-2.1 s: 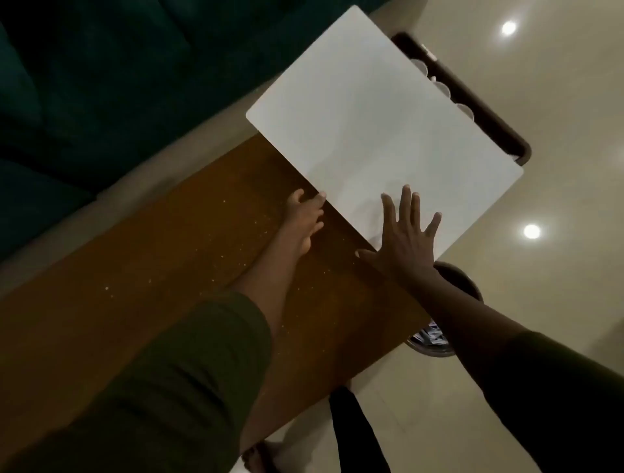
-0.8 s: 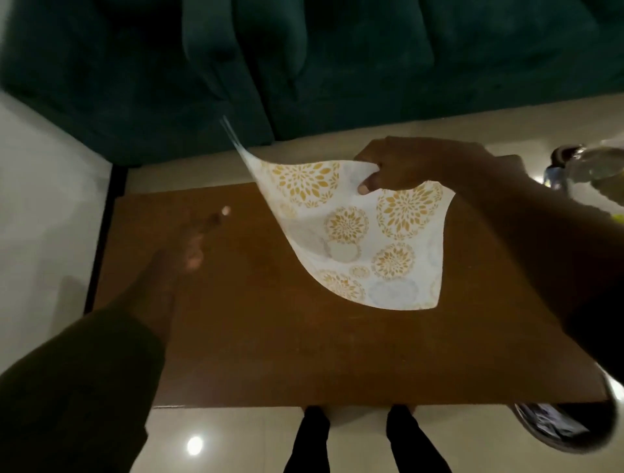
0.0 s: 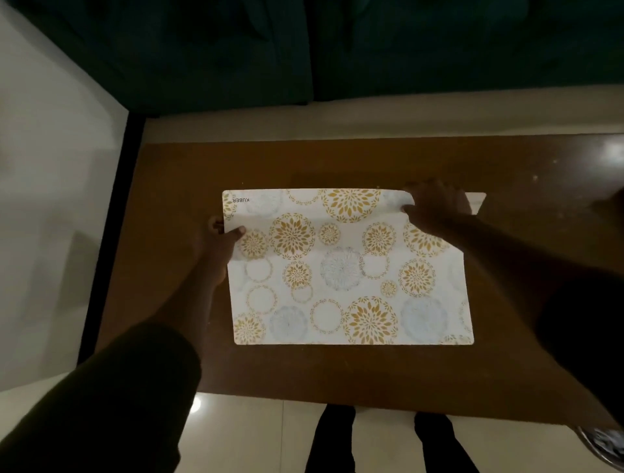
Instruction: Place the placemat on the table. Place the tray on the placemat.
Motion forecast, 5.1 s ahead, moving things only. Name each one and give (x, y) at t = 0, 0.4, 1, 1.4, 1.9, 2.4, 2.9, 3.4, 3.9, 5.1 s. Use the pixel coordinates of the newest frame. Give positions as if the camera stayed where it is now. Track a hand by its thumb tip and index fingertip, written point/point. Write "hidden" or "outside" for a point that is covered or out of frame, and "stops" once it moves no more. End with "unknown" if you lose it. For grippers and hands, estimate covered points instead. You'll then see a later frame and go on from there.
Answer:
white placemat with gold floral pattern: (348, 266) (340, 280) (351, 274) (350, 272) (352, 266) stops
leaf-patterned serving tray: outside outside outside outside outside outside outside outside outside (230, 276)
left hand: (245, 227)/(233, 222) (311, 300)/(281, 242) (317, 305)/(296, 240) (317, 302)/(297, 238) (368, 258)/(354, 227) (528, 248)/(512, 218) outside outside outside (174, 288)/(182, 270)
right hand: (402, 208)/(403, 188) (368, 265)/(382, 222) (385, 286)/(403, 245) (385, 284)/(403, 242) (449, 259)/(460, 229) outside outside outside outside (273, 253)/(278, 248)

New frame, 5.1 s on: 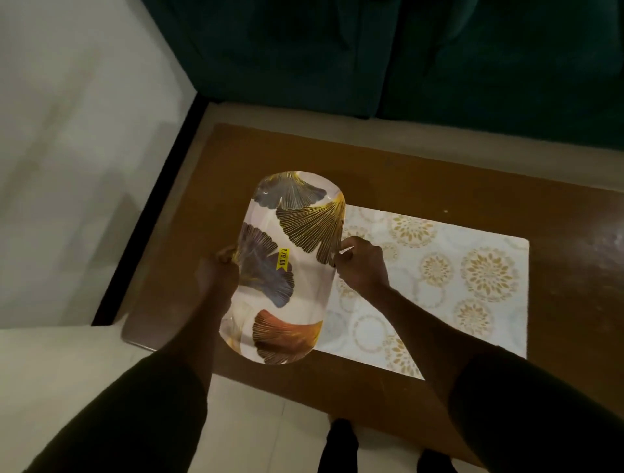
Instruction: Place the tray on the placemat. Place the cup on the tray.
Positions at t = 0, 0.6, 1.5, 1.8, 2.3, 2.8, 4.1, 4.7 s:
leaf-patterned serving tray: (284, 265) (269, 257) stops
left hand: (228, 263)/(237, 248) (214, 260)/(225, 238) (331, 218)/(326, 195) (496, 239)/(496, 214) outside outside outside outside
right hand: (337, 252)/(340, 247) (319, 248)/(322, 241) (428, 238)/(435, 226) (577, 271)/(586, 254) outside outside outside outside

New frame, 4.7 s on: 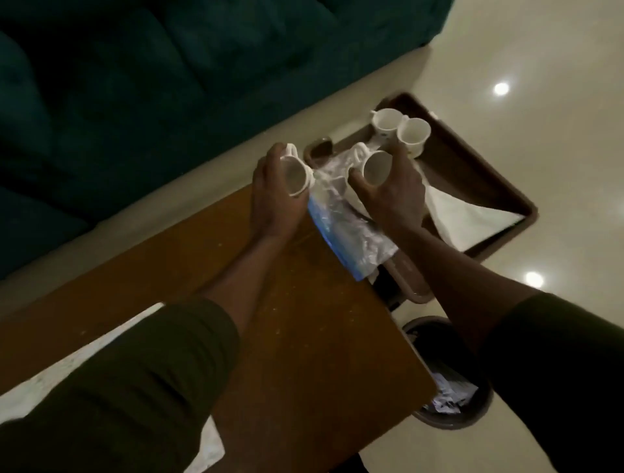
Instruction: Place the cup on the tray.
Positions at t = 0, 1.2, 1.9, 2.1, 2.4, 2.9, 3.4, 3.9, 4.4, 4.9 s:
white cup: (374, 169) outside outside outside outside stops
white cup: (294, 176) outside outside outside outside stops
white cup: (413, 134) (413, 134) (413, 134) (413, 134) (413, 134) (413, 134) (413, 134) (413, 134) (409, 134) (446, 108)
white cup: (387, 123) (387, 123) (387, 123) (387, 123) (387, 123) (387, 123) (387, 123) (387, 123) (394, 120) (407, 109)
left hand: (311, 185)/(282, 147) outside outside outside outside outside (220, 216)/(205, 187) (352, 141)/(343, 110) (393, 137)/(395, 100) (410, 122)/(412, 95)
right hand: (351, 168)/(378, 152) outside outside outside outside outside/(19, 326) (299, 186)/(308, 164) (405, 140)/(431, 124) (393, 140)/(420, 120) (420, 106)/(455, 95)

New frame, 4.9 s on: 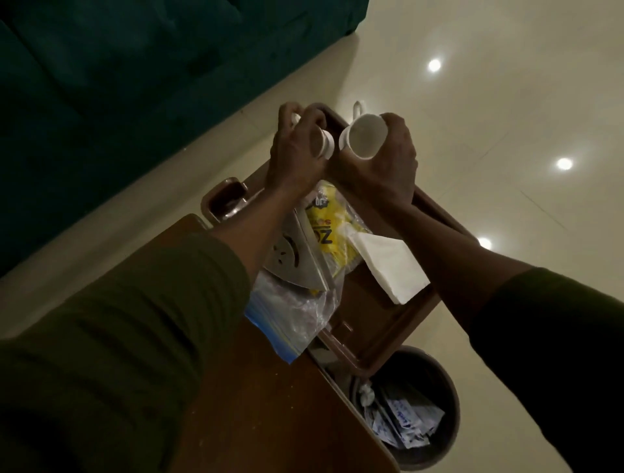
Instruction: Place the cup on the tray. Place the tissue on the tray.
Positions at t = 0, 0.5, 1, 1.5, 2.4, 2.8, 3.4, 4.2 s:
white cup: (365, 137) (172, 213) outside outside outside outside stops
white cup: (318, 141) (112, 234) outside outside outside outside outside outside
left hand: (327, 154)/(322, 123) (143, 242)/(91, 204) outside outside outside outside outside (227, 337)/(218, 303)
right hand: (330, 143)/(372, 123) (133, 239)/(176, 198) outside outside outside outside outside (324, 317)/(329, 298)

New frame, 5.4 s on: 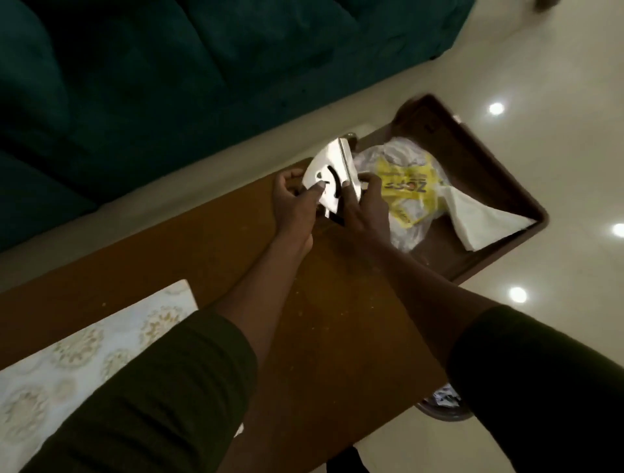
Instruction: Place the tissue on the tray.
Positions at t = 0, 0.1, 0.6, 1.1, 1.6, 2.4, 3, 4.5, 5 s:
metal smiley napkin holder: (331, 178) (288, 194) (44, 377) outside outside outside stops
folded white tissues: (482, 220) (482, 220) (482, 220) (482, 220) (482, 220) (482, 220) (482, 220) (289, 239) (114, 326)
left hand: (325, 185)/(305, 174) (282, 206)/(257, 193) (22, 388)/(3, 380) outside outside (145, 342)/(128, 320) (352, 248)/(346, 235) (277, 228)/(271, 212) (61, 331)/(79, 315)
right hand: (348, 181)/(356, 180) (301, 202)/(310, 199) (56, 376)/(64, 356) outside outside (180, 311)/(178, 283) (407, 239)/(409, 220) (257, 208)/(265, 214) (52, 326)/(76, 304)

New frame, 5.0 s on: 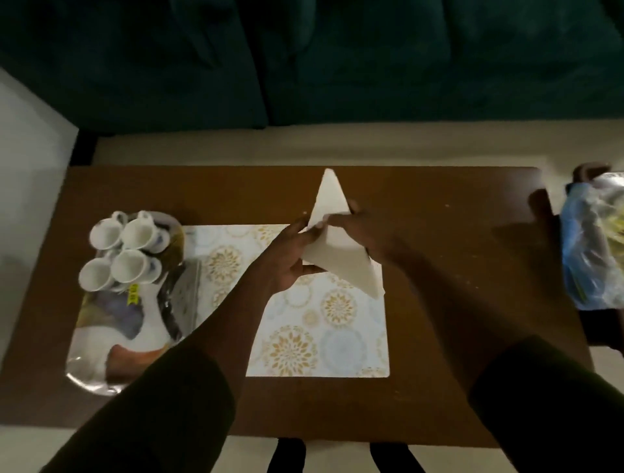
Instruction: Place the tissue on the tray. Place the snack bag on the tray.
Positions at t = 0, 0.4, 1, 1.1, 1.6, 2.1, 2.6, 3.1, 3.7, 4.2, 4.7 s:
folded white tissues: (339, 237) (261, 259) (150, 285) (147, 287) (156, 275) (159, 276) (159, 276) (169, 282) (180, 284) stops
left hand: (322, 222)/(325, 215) (250, 256)/(256, 244) (133, 280)/(127, 274) (133, 284)/(120, 277) (144, 270)/(131, 254) (145, 269)/(133, 251) (157, 306)/(142, 299) (168, 313)/(151, 300) (164, 307)/(149, 304) (225, 250)/(221, 242) (452, 262)/(433, 232)
right hand: (321, 215)/(327, 206) (241, 239)/(250, 236) (149, 299)/(175, 288) (154, 301)/(173, 288) (164, 277)/(196, 259) (157, 260)/(168, 238) (174, 272)/(167, 258) (179, 266)/(169, 261) (197, 262)/(173, 253) (279, 240)/(271, 210) (528, 268)/(540, 231)

